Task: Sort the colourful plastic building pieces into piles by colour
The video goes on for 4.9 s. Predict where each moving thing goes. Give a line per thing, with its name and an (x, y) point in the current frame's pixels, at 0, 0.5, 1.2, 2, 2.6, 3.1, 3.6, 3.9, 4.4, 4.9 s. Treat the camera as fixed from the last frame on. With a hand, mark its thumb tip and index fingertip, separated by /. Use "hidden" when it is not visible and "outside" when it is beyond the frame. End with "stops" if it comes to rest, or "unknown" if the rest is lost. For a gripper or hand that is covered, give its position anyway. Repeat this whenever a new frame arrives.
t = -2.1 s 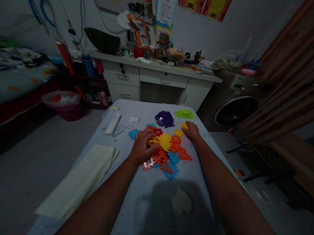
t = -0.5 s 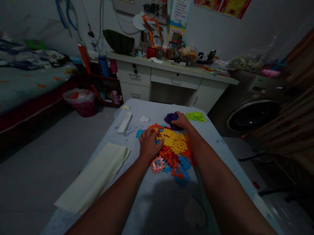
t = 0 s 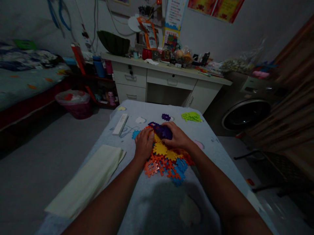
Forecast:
bunch of lime green building pieces: (191, 117) (191, 117) (187, 116) (186, 126) (186, 128) (182, 131) (175, 132) (168, 128) (166, 128) (165, 140)
left hand: (152, 134)/(154, 131) (161, 140)/(159, 135) (157, 139)/(157, 136) (157, 139)/(157, 136) (157, 139)/(157, 136) (159, 138)/(158, 134) (157, 138)/(156, 134) (150, 132)/(152, 131) (152, 132)/(153, 129) (152, 133)/(150, 126)
right hand: (165, 138)/(162, 125) (180, 122)/(181, 123) (187, 121)/(190, 114) (186, 117)/(193, 113) (186, 124)/(184, 119) (184, 125)/(187, 121) (178, 129)/(179, 126) (165, 135)/(163, 130) (162, 138)/(163, 124) (160, 121)/(159, 120)

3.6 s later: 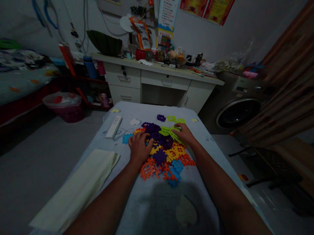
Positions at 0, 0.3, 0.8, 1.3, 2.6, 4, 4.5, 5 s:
bunch of lime green building pieces: (170, 133) (162, 129) (160, 130) (159, 143) (159, 143) hidden hidden hidden
left hand: (152, 139)/(150, 136) (145, 134)/(147, 133) (146, 134)/(147, 131) (147, 135)/(144, 127) (151, 136)/(150, 133) (151, 139)/(150, 135) (145, 140)/(146, 134) (148, 138)/(148, 132)
right hand: (173, 130)/(174, 127) (160, 137)/(158, 131) (157, 139)/(158, 125) (155, 122)/(154, 121) (169, 119)/(177, 115) (155, 149)/(152, 144) (167, 147)/(166, 138) (155, 167)/(151, 142)

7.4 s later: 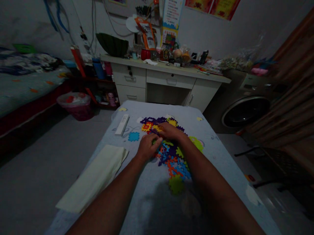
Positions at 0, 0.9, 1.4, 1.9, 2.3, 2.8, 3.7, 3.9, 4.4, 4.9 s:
left hand: (162, 138)/(160, 143) (167, 150)/(164, 144) (159, 139)/(159, 136) (161, 141)/(159, 132) (152, 135)/(153, 132) (154, 135)/(150, 130) (159, 141)/(157, 130) (154, 138)/(154, 131) (164, 147)/(164, 138) (158, 140)/(156, 135)
right hand: (161, 133)/(158, 128) (180, 160)/(179, 139) (165, 131)/(166, 121) (176, 133)/(173, 127) (178, 136)/(175, 133) (180, 134)/(177, 131) (167, 140)/(163, 129) (176, 136)/(174, 128) (180, 159)/(181, 140) (173, 152)/(174, 139)

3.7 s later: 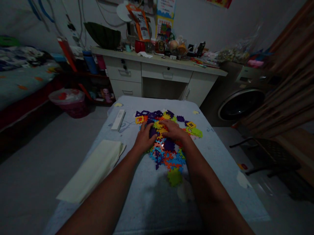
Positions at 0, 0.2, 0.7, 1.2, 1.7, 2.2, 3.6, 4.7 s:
pile of colourful building pieces: (163, 137) (164, 138) (167, 136) (164, 133) (163, 133) (161, 134) (165, 138) (170, 138)
left hand: (156, 135)/(154, 124) (150, 132)/(151, 125) (161, 141)/(161, 132) (154, 134)/(153, 129) (153, 134)/(153, 129) (147, 131)/(147, 127) (152, 131)/(147, 123) (163, 160)/(160, 133)
right hand: (164, 133)/(160, 123) (172, 129)/(170, 122) (176, 151)/(177, 133) (170, 145)/(170, 133) (165, 139)/(163, 134) (165, 123)/(163, 119) (166, 117)/(168, 111) unknown

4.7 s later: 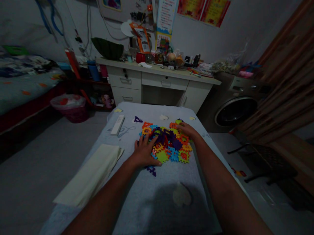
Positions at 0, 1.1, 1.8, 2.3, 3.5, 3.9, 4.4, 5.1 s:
pile of colourful building pieces: (167, 142) (164, 142) (167, 138) (166, 140) (166, 138) (164, 136) (160, 139) (161, 139)
left hand: (159, 164)/(156, 137) (150, 148)/(145, 128) (164, 147)/(162, 128) (167, 134)/(164, 123) (160, 158)/(165, 137) (162, 139)/(160, 126) (144, 124)/(143, 121) (158, 123)/(157, 123)

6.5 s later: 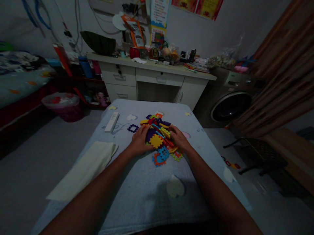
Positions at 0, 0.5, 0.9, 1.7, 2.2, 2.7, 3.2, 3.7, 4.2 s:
pile of colourful building pieces: (158, 137) (158, 137) (156, 136) (154, 132) (154, 134) (153, 137) (156, 137) (153, 139) (157, 140)
left hand: (154, 146)/(151, 126) (149, 151)/(143, 127) (155, 156)/(147, 131) (142, 127)/(141, 123) (141, 126)/(138, 123) (140, 124)/(139, 122) (140, 124)/(139, 122) (138, 124)/(138, 121) (142, 126)/(140, 122)
right hand: (169, 131)/(167, 127) (171, 161)/(174, 134) (165, 148)/(166, 133) (163, 121)/(162, 118) (155, 109)/(157, 111) (144, 124)/(146, 122) (162, 113)/(160, 114) (141, 125)/(143, 122) (159, 112)/(157, 112)

